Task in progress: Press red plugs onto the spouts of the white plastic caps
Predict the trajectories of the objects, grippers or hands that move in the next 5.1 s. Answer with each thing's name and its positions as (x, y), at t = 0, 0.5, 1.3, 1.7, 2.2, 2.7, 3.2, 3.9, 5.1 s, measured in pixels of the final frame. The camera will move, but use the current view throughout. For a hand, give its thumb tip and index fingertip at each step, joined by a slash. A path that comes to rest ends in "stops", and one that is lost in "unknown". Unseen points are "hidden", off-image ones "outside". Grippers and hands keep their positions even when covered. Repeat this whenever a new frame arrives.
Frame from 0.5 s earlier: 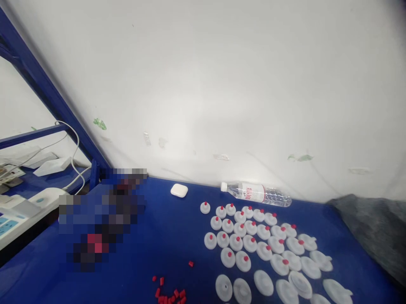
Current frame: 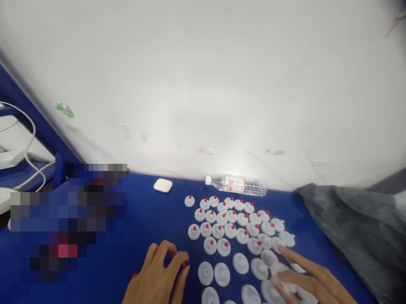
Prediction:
white plastic spout cap: (210, 246) (210, 246) (232, 278) (261, 244) (256, 251) (256, 251) (256, 251) (250, 248) (250, 254)
white plastic spout cap: (223, 247) (223, 247) (223, 247) (223, 247) (223, 247) (223, 247) (217, 248) (218, 254) (218, 250)

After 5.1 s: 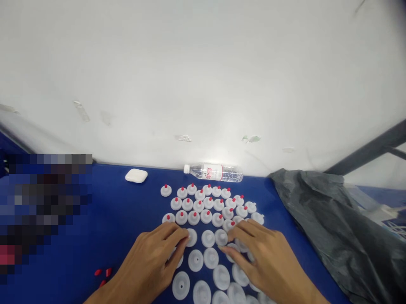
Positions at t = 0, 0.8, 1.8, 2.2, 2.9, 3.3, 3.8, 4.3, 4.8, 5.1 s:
white plastic spout cap: (169, 220) (169, 220) (169, 220) (167, 219) (173, 241) (188, 216) (171, 217) (159, 222) stops
white plastic spout cap: (181, 217) (181, 217) (181, 217) (181, 217) (181, 217) (181, 217) (181, 217) (181, 221) (178, 240) (178, 237)
white plastic spout cap: (190, 237) (204, 269) (197, 246) (193, 245) stops
left hand: (184, 237)/(193, 238) (190, 265)/(185, 286) (166, 225)/(173, 217) (161, 217)/(163, 221) (156, 230)/(155, 249) (157, 219)/(157, 229) (157, 218)/(162, 222) (161, 225)/(168, 215) (162, 237)/(169, 246) (161, 238)/(162, 258)

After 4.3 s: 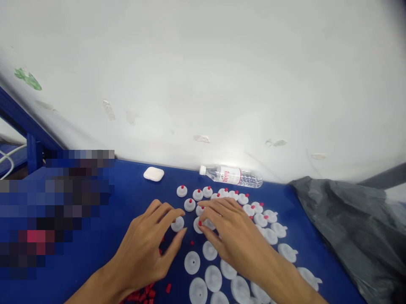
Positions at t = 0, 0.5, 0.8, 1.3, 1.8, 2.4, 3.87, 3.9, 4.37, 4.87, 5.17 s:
white plastic spout cap: hidden hidden hidden hidden hidden hidden (223, 223) (223, 223) (203, 256) (220, 231) (228, 219)
white plastic spout cap: (199, 225) (197, 245) (197, 241) (207, 227) (192, 227) stops
white plastic spout cap: hidden hidden hidden hidden (210, 226) (199, 252) (213, 234) stops
left hand: (180, 227)/(186, 218) (181, 240)/(188, 250) (180, 241)/(181, 262) (162, 209)/(157, 224) (164, 221)/(167, 229) (189, 266)/(184, 274) (167, 215)/(169, 224) (166, 214)/(169, 222) (190, 257)/(193, 245) (162, 227)/(151, 259) (164, 213)/(163, 223)
right hand: (204, 223)/(201, 225) (189, 246)/(188, 239) (186, 242)/(185, 227) (206, 221)/(204, 225) (217, 222)/(215, 224) (190, 260)/(188, 256) (230, 219)/(228, 223) (229, 218)/(227, 222) (191, 274)/(192, 242) (217, 234)/(203, 224) (226, 217)/(220, 216)

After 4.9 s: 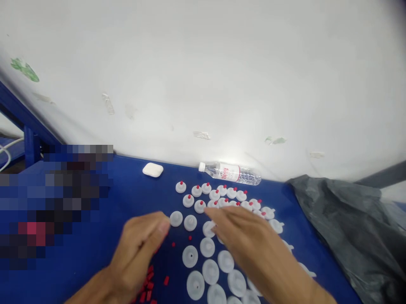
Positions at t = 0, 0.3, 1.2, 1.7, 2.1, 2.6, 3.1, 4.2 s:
white plastic spout cap: (217, 226) (225, 215) (220, 216) stops
white plastic spout cap: hidden (238, 221) (225, 223) (204, 266) (220, 239) (233, 218) (230, 223) (230, 223)
white plastic spout cap: (252, 226) (252, 226) (252, 226) (252, 226) (249, 224) (246, 222) (244, 221) (231, 234)
left hand: (159, 222)/(148, 252) (162, 208)/(160, 218) (172, 223)/(173, 235) unknown
right hand: (214, 229)/(201, 219) (223, 213)/(218, 211) (224, 228)/(221, 226) (189, 282)/(195, 253) (221, 232)/(210, 234) (236, 218)/(232, 219) (251, 218)/(249, 225) (226, 238)/(226, 237)

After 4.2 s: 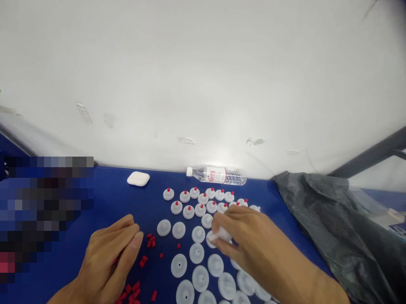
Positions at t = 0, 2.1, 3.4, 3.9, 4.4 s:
white plastic spout cap: (219, 236) (206, 235) (232, 234) stops
right hand: (215, 241)/(215, 240) (209, 233)/(215, 234) (169, 299)/(177, 296) (170, 263)/(177, 242) unknown

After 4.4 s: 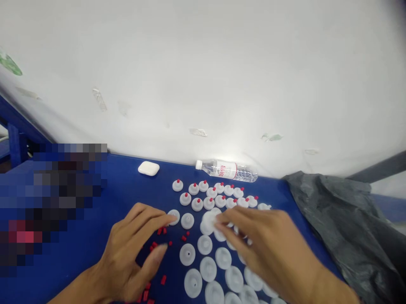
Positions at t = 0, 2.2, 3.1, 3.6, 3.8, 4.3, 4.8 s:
white plastic spout cap: (252, 201) (154, 265) (241, 197) (245, 198) (247, 199) (251, 201) hidden
white plastic spout cap: (240, 214) (240, 214) (240, 214) (240, 214) (241, 214) (188, 262) (148, 247)
small red plug: hidden (208, 251) (195, 243) stops
left hand: (160, 244)/(175, 221) (158, 272)/(165, 256) (161, 279)/(180, 235) (154, 255)/(177, 235) (154, 252)/(177, 234) (185, 289)/(188, 239) (153, 248)/(160, 252)

